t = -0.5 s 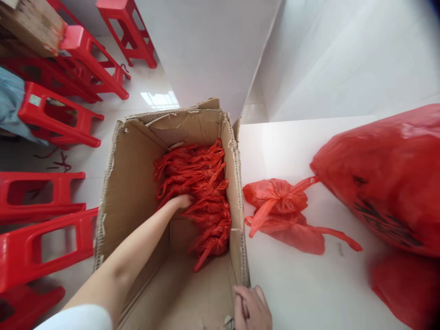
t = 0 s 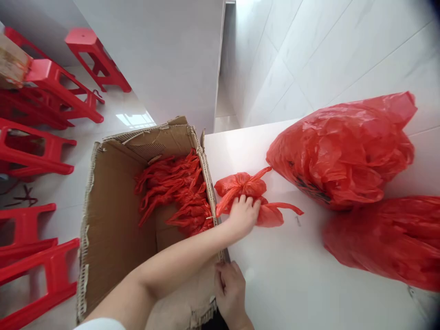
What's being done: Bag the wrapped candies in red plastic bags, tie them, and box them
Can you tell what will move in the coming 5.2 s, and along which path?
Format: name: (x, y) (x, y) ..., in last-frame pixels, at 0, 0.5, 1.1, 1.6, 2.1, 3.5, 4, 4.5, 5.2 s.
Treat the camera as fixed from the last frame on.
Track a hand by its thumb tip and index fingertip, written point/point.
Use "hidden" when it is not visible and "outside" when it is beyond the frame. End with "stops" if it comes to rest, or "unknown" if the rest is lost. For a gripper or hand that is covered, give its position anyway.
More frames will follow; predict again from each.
small tied red plastic bag: (261, 214) (186, 259) (162, 205) hidden hidden hidden hidden hidden hidden
small tied red plastic bag: (241, 186) (241, 186) (241, 186) (241, 186) (251, 195) hidden hidden hidden hidden
left hand: (260, 220)/(263, 213) (184, 232)/(192, 236) (165, 203)/(164, 198) (186, 182)/(187, 172) (237, 193)/(245, 187) unknown
right hand: (222, 270)/(214, 271) (218, 272)/(214, 271) (219, 271)/(213, 270) (220, 270)/(212, 270) (220, 272)/(213, 271) (219, 271)/(213, 270) (217, 273)/(211, 272) (237, 289)/(230, 283) outside

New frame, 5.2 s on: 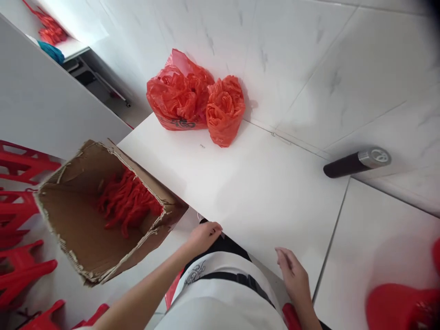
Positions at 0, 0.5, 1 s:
left hand: (216, 227)/(219, 227) (159, 231)/(149, 222) unknown
right hand: (278, 252)/(274, 251) (288, 268)/(283, 266) (271, 248)/(267, 248)

